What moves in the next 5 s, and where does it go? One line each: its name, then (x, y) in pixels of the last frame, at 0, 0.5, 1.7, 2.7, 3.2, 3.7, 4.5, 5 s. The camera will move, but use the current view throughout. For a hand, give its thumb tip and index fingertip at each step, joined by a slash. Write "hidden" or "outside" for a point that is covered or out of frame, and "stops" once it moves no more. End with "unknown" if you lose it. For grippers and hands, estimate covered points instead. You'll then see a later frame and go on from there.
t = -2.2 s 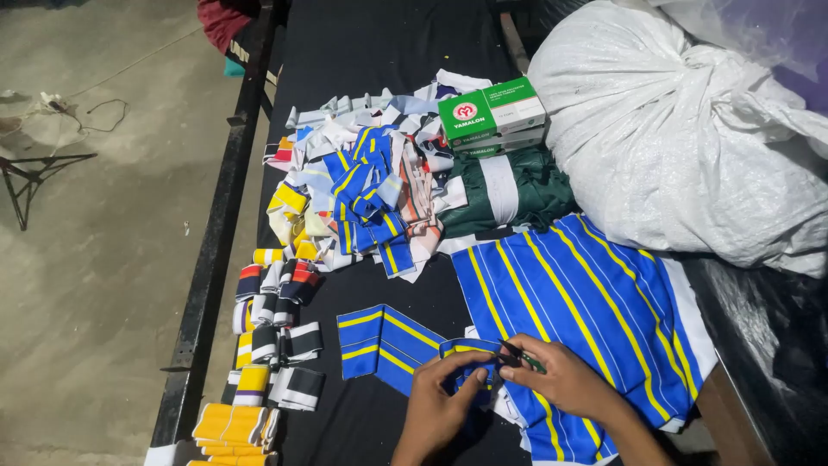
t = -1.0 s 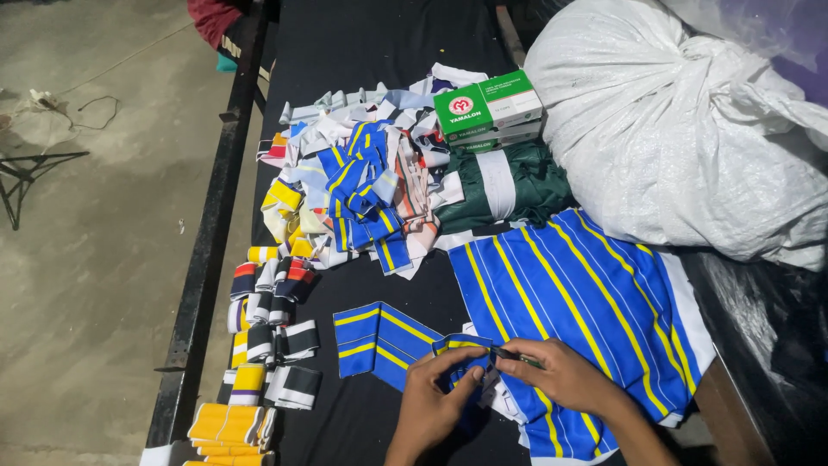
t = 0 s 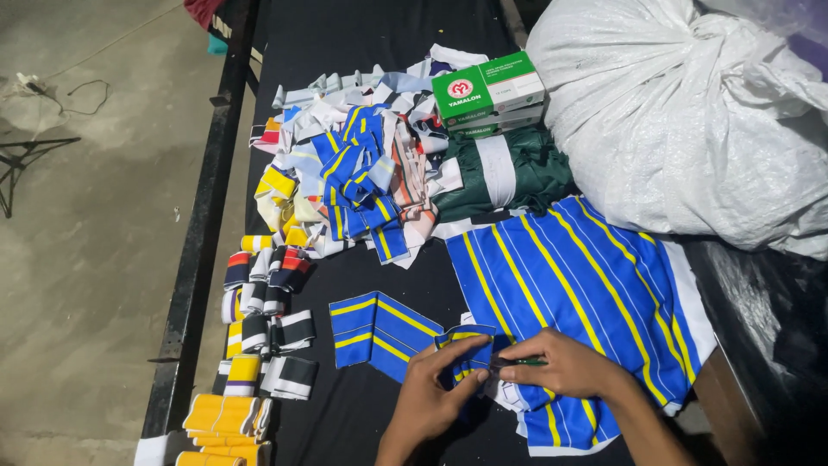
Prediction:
right hand: (503, 374)/(494, 358) (501, 376)/(486, 369) (502, 373)/(484, 363) (502, 376)/(502, 388) (500, 375)/(502, 388) (501, 374)/(516, 388) (501, 375)/(515, 391) (505, 376)/(489, 362)

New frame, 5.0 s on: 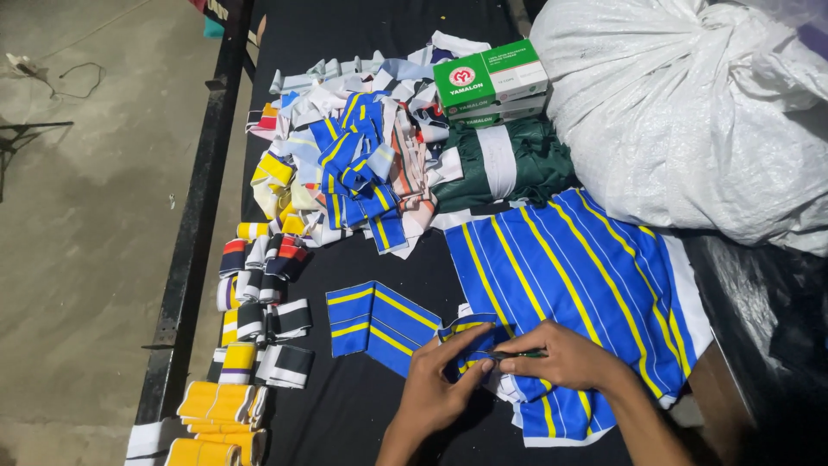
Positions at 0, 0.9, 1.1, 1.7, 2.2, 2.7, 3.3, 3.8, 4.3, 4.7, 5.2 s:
blue fabric strip with yellow stripes: (471, 349) (459, 342) (453, 340) (454, 328) (459, 344) (463, 348) (467, 348) (470, 349) (472, 349) stops
small thread snips: (519, 355) (519, 335) (512, 352) (509, 347) (511, 353) stops
left hand: (490, 362)/(490, 324) (471, 348)/(480, 328) (476, 349)/(475, 317) (475, 351)/(481, 341) (481, 358)/(483, 335) (485, 361)/(486, 337) (489, 360)/(490, 333) (494, 362)/(493, 332) (495, 363)/(494, 332) (501, 366)/(499, 336) (502, 367)/(500, 335)
right hand: (502, 366)/(486, 352) (510, 337)/(510, 351) (509, 338)/(514, 367) (506, 355)/(490, 341) (509, 358)/(493, 353) (508, 360)/(491, 350) (505, 359)/(492, 352) (503, 358)/(492, 364) (503, 360)/(525, 375) (502, 361)/(512, 377) (502, 363)/(523, 379)

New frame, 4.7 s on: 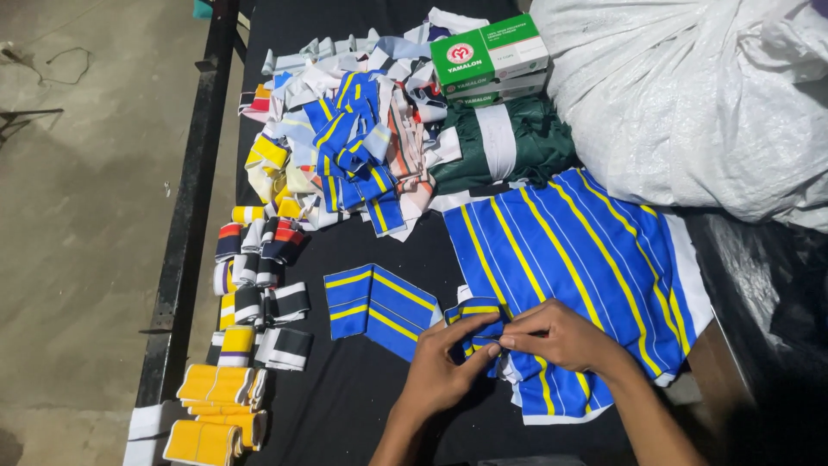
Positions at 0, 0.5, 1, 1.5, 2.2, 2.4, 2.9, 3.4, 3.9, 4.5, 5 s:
blue fabric strip with yellow stripes: (475, 334) (475, 333) (475, 334) (475, 336) (460, 324) (469, 338) (474, 331) (478, 342) (480, 347) (489, 344) (486, 340)
small thread snips: (508, 337) (508, 337) (509, 336) (507, 337) (515, 323) (530, 314) (538, 316) (540, 318) (542, 313) (542, 312) (546, 301)
left hand: (499, 346)/(498, 316) (500, 347)/(499, 316) (502, 348)/(499, 315) (501, 349)/(500, 316) (469, 334)/(476, 300) (493, 346)/(490, 319) (480, 342)/(450, 275) (469, 336)/(450, 339) (462, 338)/(473, 334) (477, 343)/(486, 345) (460, 323)/(484, 318)
right hand: (501, 342)/(510, 358) (501, 344)/(522, 359) (501, 341)/(523, 358) (501, 341)/(522, 361) (518, 322)/(495, 324) (513, 334)/(487, 315) (512, 330)/(508, 325) (512, 338)/(515, 337) (520, 330)/(520, 333) (519, 328)/(521, 329) (517, 321)/(528, 317)

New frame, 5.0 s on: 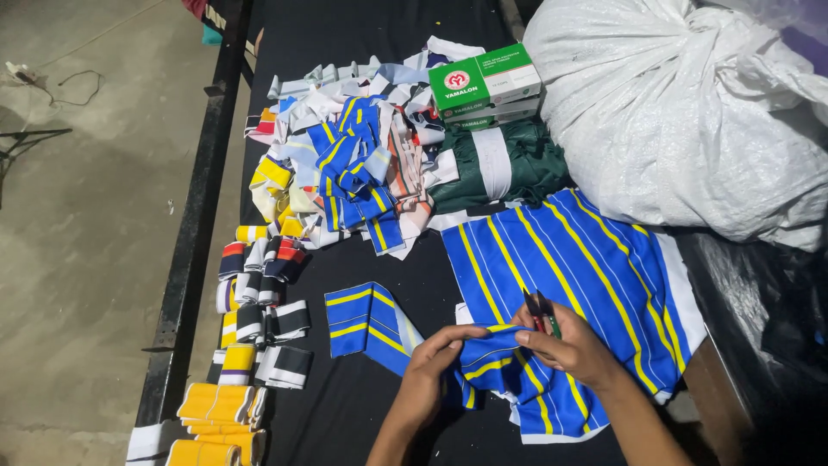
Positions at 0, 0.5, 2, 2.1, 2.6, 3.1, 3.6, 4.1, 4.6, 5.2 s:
blue fabric strip with yellow stripes: (485, 356) (488, 347) (463, 349) (466, 350) (462, 357) (466, 351) stops
small thread snips: (543, 317) (540, 320) (529, 346) (516, 343) (528, 352) stops
left hand: (459, 339)/(483, 334) (474, 352)/(495, 368) (483, 359)/(489, 344) (485, 360)/(487, 344) (487, 363)/(485, 353) (485, 359)/(485, 340) stops
right hand: (516, 337)/(526, 333) (515, 340)/(531, 337) (517, 328)/(495, 329) (512, 352)/(493, 334) (512, 366)/(499, 355) (512, 358)/(500, 354) (511, 359)/(499, 351) (508, 358)/(497, 357) (509, 356)/(498, 350) (510, 356)/(499, 349)

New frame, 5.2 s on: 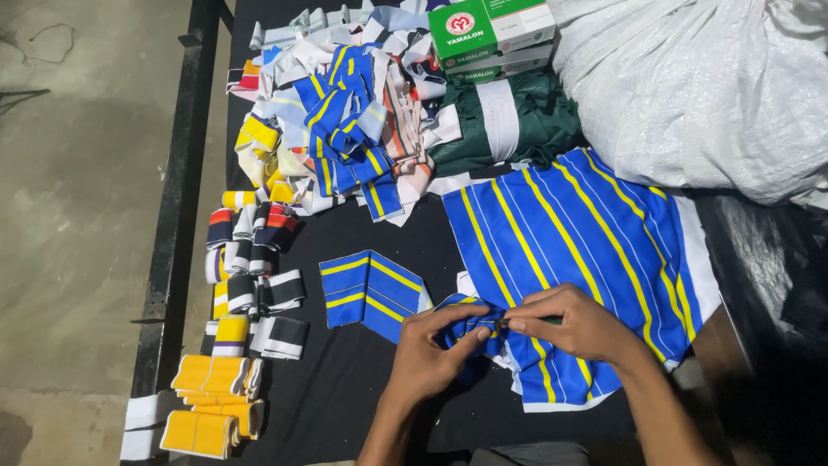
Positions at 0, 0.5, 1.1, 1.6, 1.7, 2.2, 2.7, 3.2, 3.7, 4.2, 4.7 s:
left hand: (489, 332)/(488, 310) (492, 331)/(491, 310) (490, 330)/(489, 308) (496, 333)/(494, 310) (494, 331)/(493, 309) (474, 320)/(482, 318) (483, 329)/(481, 317) (484, 333)/(485, 319) (489, 336)/(491, 320) stops

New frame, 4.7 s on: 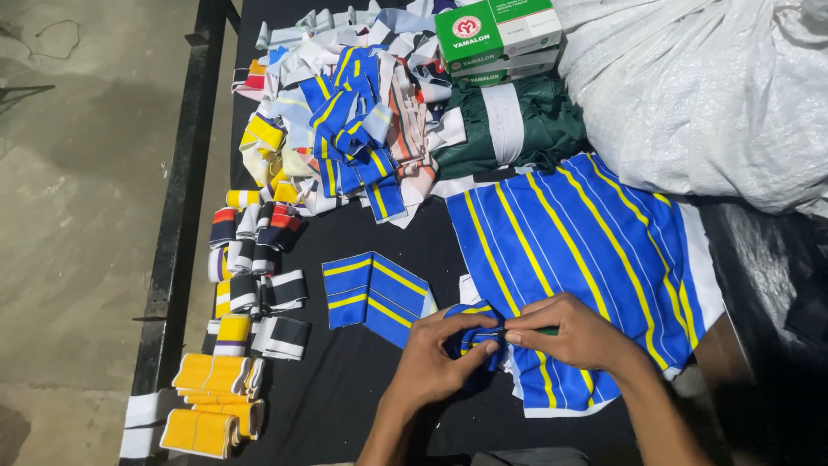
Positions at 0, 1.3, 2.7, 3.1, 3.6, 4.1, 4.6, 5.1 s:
left hand: (495, 343)/(495, 323) (477, 333)/(488, 334) (486, 332)/(489, 326) stops

